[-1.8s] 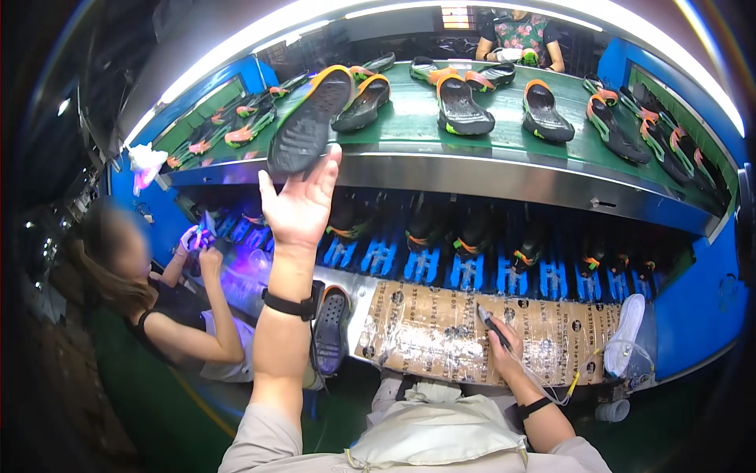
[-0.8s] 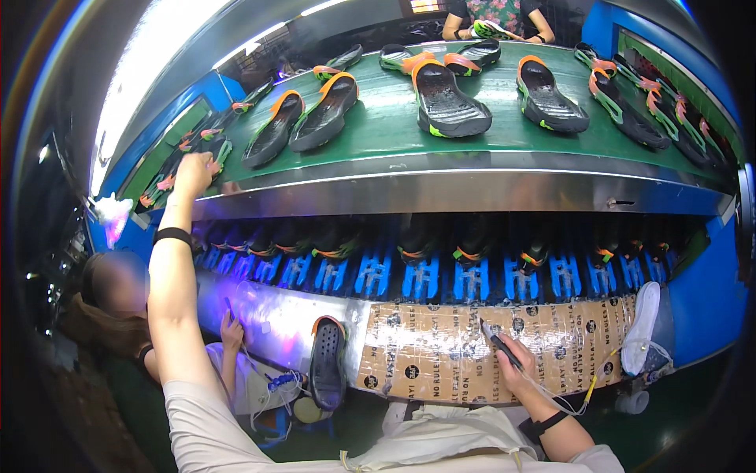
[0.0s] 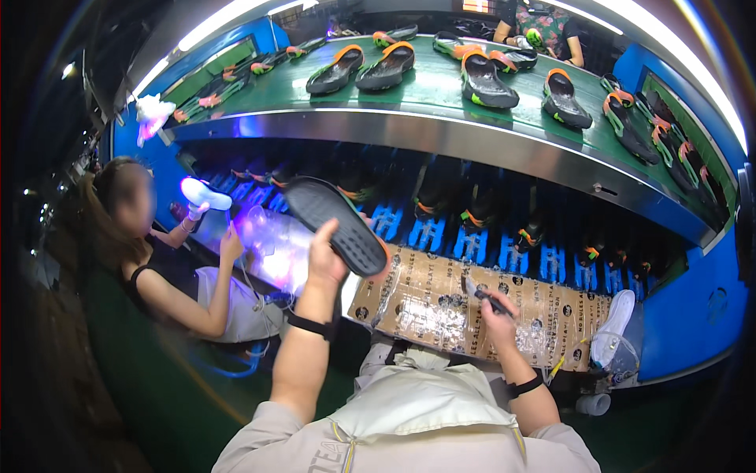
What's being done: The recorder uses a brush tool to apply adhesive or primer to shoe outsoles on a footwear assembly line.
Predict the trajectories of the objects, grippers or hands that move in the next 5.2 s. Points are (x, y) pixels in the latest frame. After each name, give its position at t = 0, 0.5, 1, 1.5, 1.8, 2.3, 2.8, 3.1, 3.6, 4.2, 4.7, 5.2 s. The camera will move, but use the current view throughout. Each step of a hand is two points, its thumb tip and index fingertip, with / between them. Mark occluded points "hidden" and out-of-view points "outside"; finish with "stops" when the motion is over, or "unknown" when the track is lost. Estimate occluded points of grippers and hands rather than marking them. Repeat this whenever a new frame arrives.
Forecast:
black glue brush with tube: (489, 300) (443, 283) (433, 273) (442, 286) (422, 286) (414, 319) (412, 321) (415, 320) (428, 292) (422, 303) (475, 274) (442, 255)
black outsole with orange heel: (338, 227) (406, 299) (418, 305) (409, 292) (409, 299) (386, 277) (359, 249) (355, 235) (422, 227) (442, 247) (377, 276) (409, 291)
left hand: (333, 217)/(352, 213) (367, 276)/(412, 268) (381, 281)/(421, 275) (371, 268)/(416, 264) (371, 274)/(412, 267) (352, 261)/(396, 250) (323, 234)/(377, 227) (306, 220)/(380, 210) (377, 182)/(431, 188) (449, 201)/(446, 241) (320, 256)/(371, 258) (381, 299)/(421, 298)
right hand: (483, 302)/(484, 293) (436, 282)/(430, 276) (423, 273)/(421, 264) (434, 293)/(430, 280) (424, 292)/(413, 277) (409, 329)/(393, 315) (409, 325)/(396, 310) (414, 331)/(399, 314) (423, 313)/(409, 298) (420, 311)/(404, 298) (470, 281)/(462, 270) (430, 252)/(430, 248)

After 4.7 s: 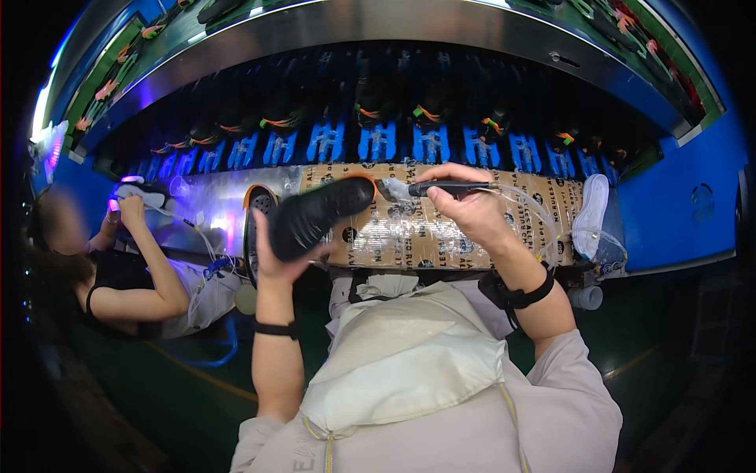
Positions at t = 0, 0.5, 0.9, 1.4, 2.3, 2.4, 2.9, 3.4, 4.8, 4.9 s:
black glue brush with tube: (435, 188) (388, 171) (382, 263) (348, 207) (359, 261) (361, 222) (376, 285) (401, 282) (390, 208) (384, 258)
black outsole with orange heel: (319, 213) (359, 220) (347, 204) (343, 215) (310, 186) (309, 187) (285, 173) (327, 145) (351, 212) (346, 208)
left hand: (250, 211)/(307, 194) (331, 237)/(375, 224) (326, 229)/(356, 212) (310, 229)/(351, 204) (289, 223)/(327, 191) (283, 219)/(320, 189) (257, 205)/(326, 171) (265, 173)/(350, 157) (313, 217)/(365, 213) (305, 216)/(350, 205)
right hand: (430, 197)/(418, 185) (374, 171)/(372, 166) (375, 266)/(373, 256) (340, 219)/(327, 202) (359, 268)/(337, 257) (358, 236)/(342, 215) (381, 302)/(352, 295) (396, 284)/(368, 281) (389, 216)/(379, 196) (382, 265)/(366, 246)

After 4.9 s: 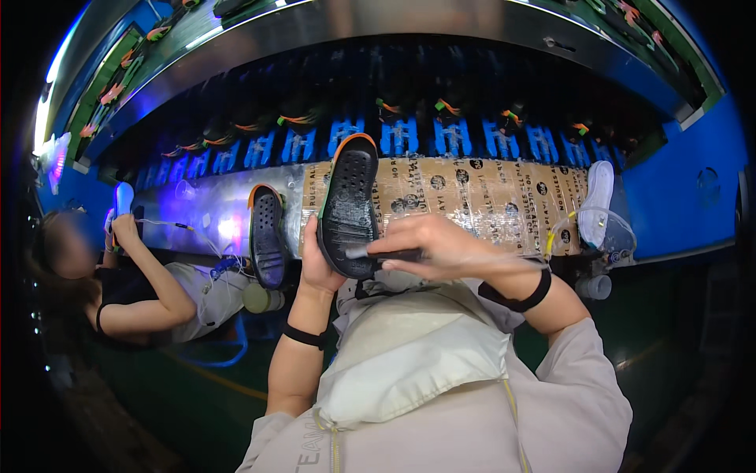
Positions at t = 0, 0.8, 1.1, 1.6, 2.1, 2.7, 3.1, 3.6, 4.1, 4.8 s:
black glue brush with tube: (392, 253) (425, 194) (442, 188) (441, 209) (431, 208) (431, 213) (430, 211) (424, 209) (395, 191) (374, 236)
black outsole with orange heel: (351, 206) (337, 194) (320, 189) (180, 16) stops
black outsole with orange heel: hidden hidden hidden hidden hidden (114, 71) (123, 83) (144, 95) (321, 211) (336, 216)
left hand: (311, 214)/(355, 201) (315, 214)/(336, 191) (260, 199)/(325, 179) (147, 69)/(168, 57) (126, 87)/(117, 86) (111, 92)/(109, 94) (119, 56)/(115, 76) (144, 105)/(143, 100) (271, 206)/(318, 177) (285, 204)/(328, 179)
right hand: (391, 260)/(374, 241) (421, 198)/(416, 188) (440, 194)/(438, 182) (434, 211)/(433, 196) (430, 215)/(429, 199) (428, 219)/(429, 202) (426, 218)/(426, 201) (419, 214)/(419, 200) (386, 195)/(376, 184) (368, 243)/(359, 228)

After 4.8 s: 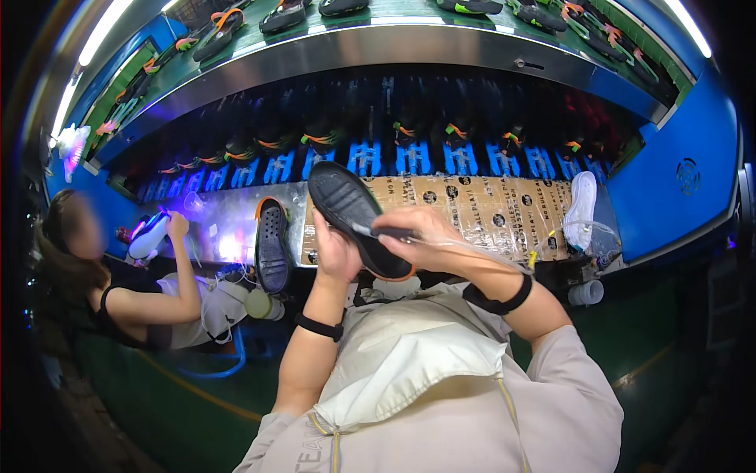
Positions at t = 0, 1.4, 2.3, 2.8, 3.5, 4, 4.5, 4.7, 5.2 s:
black glue brush with tube: (392, 233) (352, 252) (375, 200) (383, 223) (413, 186) (384, 187) (369, 244) (361, 170) (338, 191)
black outsole with orange heel: (358, 221) (294, 198) (313, 148) (376, 156) (313, 206) (354, 230) (345, 209) (347, 211) (338, 209)
left hand: (313, 208)/(352, 189) (257, 195)/(309, 170) (255, 129)/(323, 117) (362, 103)/(383, 141) (261, 205)/(303, 187) (331, 239)/(366, 228) (323, 224)/(352, 209) (322, 220)/(352, 203) (309, 219)/(340, 198)
right hand: (387, 238)/(380, 226) (353, 252)/(338, 238) (381, 232)/(355, 217) (384, 229)/(360, 220) (404, 195)/(396, 187) (372, 188)/(373, 187) (363, 247)/(360, 242) (352, 180)/(348, 168) (333, 199)/(323, 185)

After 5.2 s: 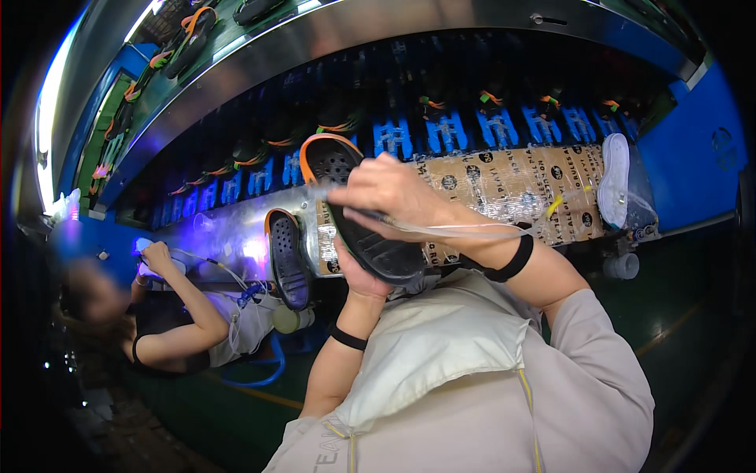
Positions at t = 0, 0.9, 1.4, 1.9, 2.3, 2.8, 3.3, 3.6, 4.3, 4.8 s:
black glue brush with tube: (357, 207) (368, 278) (369, 260) (389, 248) (403, 272) (410, 261) (409, 147) (409, 257) (425, 197) (450, 180)
black outsole with orange heel: (360, 213) (295, 201) (277, 189) (322, 158) (376, 174) (379, 182) (376, 215) (358, 207) (346, 199) (318, 215)
left hand: (330, 230)/(361, 200) (281, 230)/(321, 191) (250, 226)/(315, 178) (268, 182)/(341, 159) (315, 164)/(357, 161) (332, 167)/(368, 170) (341, 209)/(393, 206) (323, 213)/(359, 198) (333, 228)/(342, 198) (267, 234)/(322, 204)
right hand: (353, 217)/(338, 203) (368, 281)/(340, 278) (381, 288)/(352, 280) (397, 275)/(368, 266) (411, 276)/(382, 276) (410, 265)/(388, 257) (405, 166)/(397, 148) (407, 260)/(384, 250) (416, 204)/(410, 196) (449, 187)/(447, 174)

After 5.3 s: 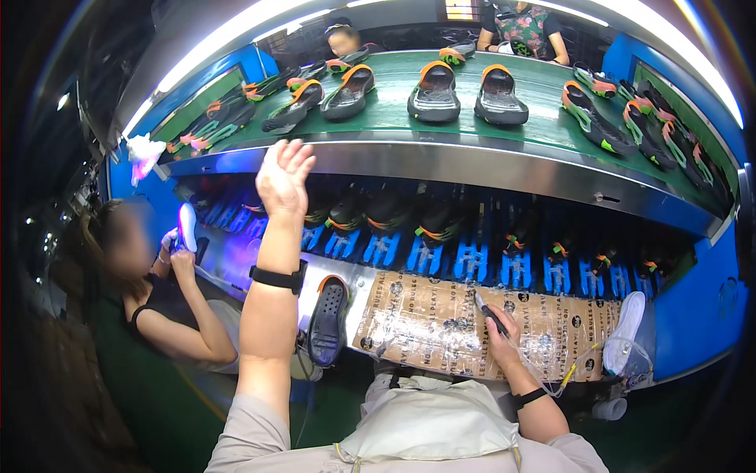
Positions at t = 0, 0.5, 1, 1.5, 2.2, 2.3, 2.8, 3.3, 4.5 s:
black glue brush with tube: (491, 316) (490, 320) (491, 328) (485, 324) (489, 318) (491, 312) (441, 298) (431, 329) (424, 310)
black outsole with orange heel: hidden (219, 134) (220, 122) (217, 143) (274, 177) (305, 219) (402, 315) (402, 307) (386, 296)
left hand: (268, 145)/(284, 139) (285, 116)/(270, 111) (219, 137)/(219, 128) (232, 124)/(222, 126) (272, 176)/(294, 171) (298, 210)/(332, 200) (362, 297)/(408, 289) (368, 292)/(406, 286) (345, 279)/(382, 264)
right hand: (489, 320)/(491, 309) (487, 325)/(490, 312) (486, 331)/(488, 319) (482, 329)/(485, 316) (480, 319)/(482, 311) (484, 314)/(483, 308) (435, 297)/(430, 290) (426, 336)/(422, 323) (414, 328)/(405, 313)

